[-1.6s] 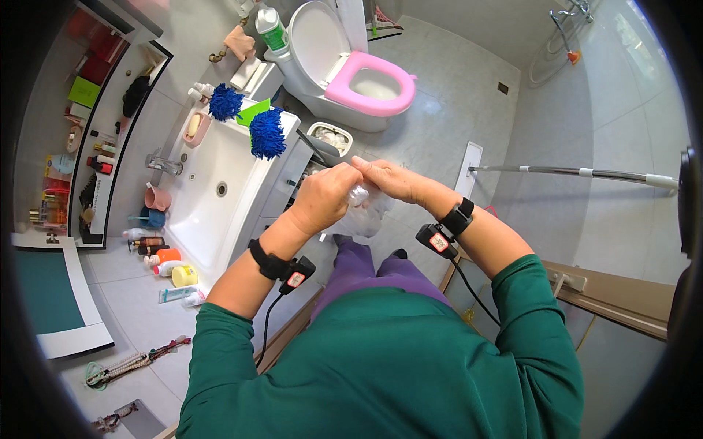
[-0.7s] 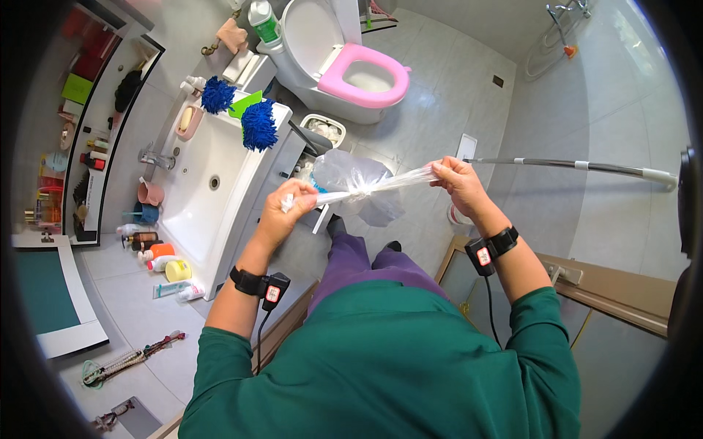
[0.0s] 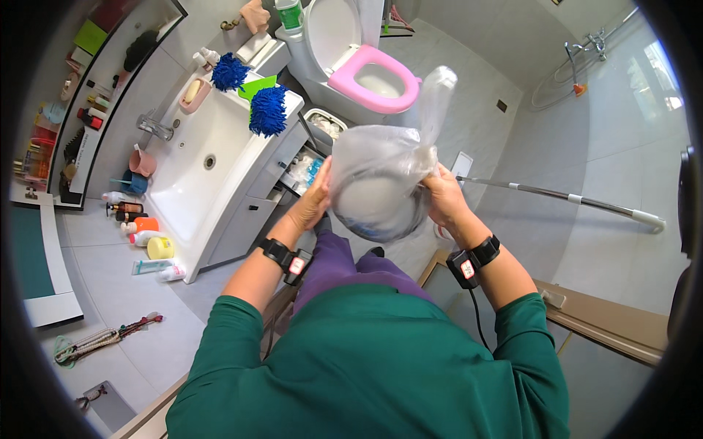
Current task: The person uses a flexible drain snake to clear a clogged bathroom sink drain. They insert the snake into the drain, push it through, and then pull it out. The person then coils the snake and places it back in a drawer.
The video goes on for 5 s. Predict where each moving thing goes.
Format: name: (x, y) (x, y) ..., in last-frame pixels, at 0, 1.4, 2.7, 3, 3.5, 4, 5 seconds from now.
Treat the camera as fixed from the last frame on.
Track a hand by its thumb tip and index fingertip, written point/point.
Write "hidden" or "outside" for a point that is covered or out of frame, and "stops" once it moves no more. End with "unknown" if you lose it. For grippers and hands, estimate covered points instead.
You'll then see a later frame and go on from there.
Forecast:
clear plastic bag with coiled drain snake: (379, 184) (346, 232) (300, 207) (298, 234) (295, 245) (296, 234) (300, 218)
stack of blue and white packets: (314, 170) (314, 170) (314, 170) (314, 170) (318, 186) (371, 158) (386, 246)
left hand: (325, 176)/(329, 152) (323, 205)/(329, 203) (286, 214)/(292, 216) (281, 242)/(291, 243) (280, 256)/(289, 256) (278, 243)/(288, 244) (278, 222)/(288, 223)
right hand: (414, 172)/(408, 164) (357, 215)/(352, 214) (373, 249)/(372, 250) (345, 206)/(344, 195) (322, 182)/(321, 181) (375, 168)/(379, 164) (388, 256)/(391, 254)

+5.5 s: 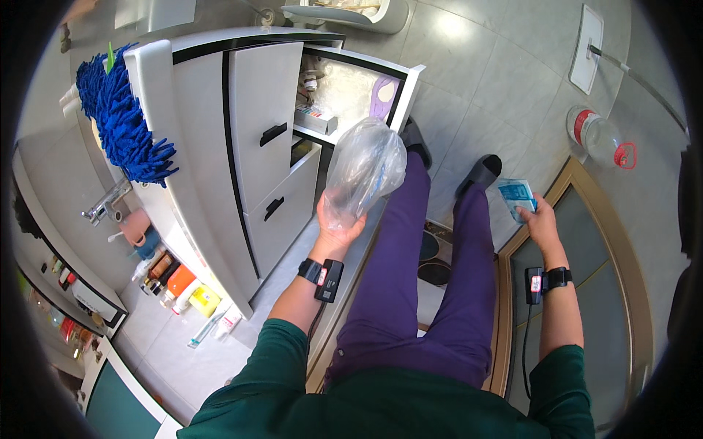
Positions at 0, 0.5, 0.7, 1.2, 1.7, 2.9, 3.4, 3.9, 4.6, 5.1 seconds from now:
clear plastic bag with coiled drain snake: (365, 168) (358, 111) (352, 105) (356, 100) (356, 92) hidden hidden hidden hidden hidden
left hand: (333, 185)/(344, 181) (333, 123)/(350, 120) (332, 115)/(345, 113) (361, 137)/(334, 114) (375, 131)/(361, 116) unknown

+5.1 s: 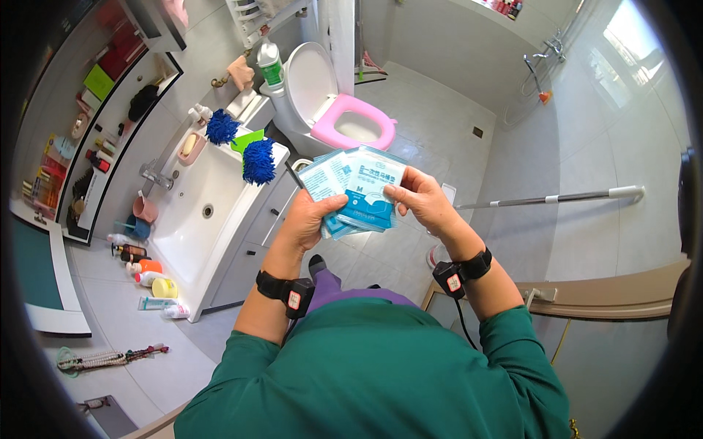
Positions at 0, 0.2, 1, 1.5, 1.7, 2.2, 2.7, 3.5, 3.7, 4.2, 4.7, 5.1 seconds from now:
stack of blue and white packets: (351, 191) (362, 193) (306, 229) (292, 211) (304, 192) (313, 233) (343, 230) (321, 204) (312, 207) (346, 198) (346, 224) (330, 215)
white upper vanity drawer: (271, 211) (271, 211) (271, 211) (271, 211) (271, 211) (271, 211) (278, 213) (299, 220) (302, 221) (289, 220) hidden hidden
left hand: (344, 196)/(344, 174) (338, 189)/(347, 181) (296, 219)/(300, 220) (269, 227)/(276, 226) (267, 237)/(270, 236) (297, 219)/(298, 216) (285, 214)/(284, 221) (320, 233)/(313, 236) (327, 237)/(321, 239) (303, 226)/(298, 232) (303, 231)/(292, 222) (317, 238)/(309, 233)
right hand: (391, 183)/(386, 178) (399, 178)/(395, 172) (304, 219)/(306, 214) (297, 202)/(297, 198) (306, 191)/(302, 186) (313, 228)/(308, 221) (348, 229)/(341, 222) (331, 202)/(323, 196) (324, 202)/(312, 199) (350, 200)/(346, 193) (348, 224)/(349, 217) (331, 211)/(333, 208)

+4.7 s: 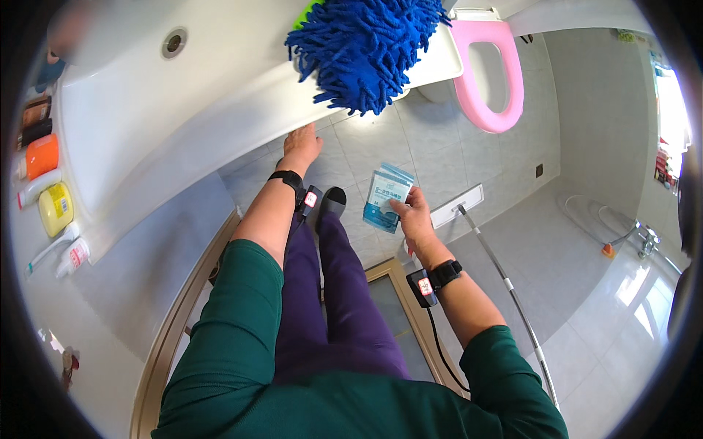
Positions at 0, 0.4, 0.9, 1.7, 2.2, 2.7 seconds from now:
stack of blue and white packets: (388, 198) (378, 168) (369, 135) hidden hidden hidden
white lower vanity drawer: hidden (319, 147) (334, 170) hidden hidden hidden
left hand: (318, 139)/(310, 114) (330, 163)/(324, 147) (348, 207)/(340, 183) (318, 159)/(309, 127) (394, 172)/(401, 121) (305, 114)/(334, 34)
right hand: (392, 202)/(398, 190) (384, 168)/(388, 160) (364, 142)/(373, 129) (406, 183)/(401, 190) (425, 169)/(392, 156) unknown

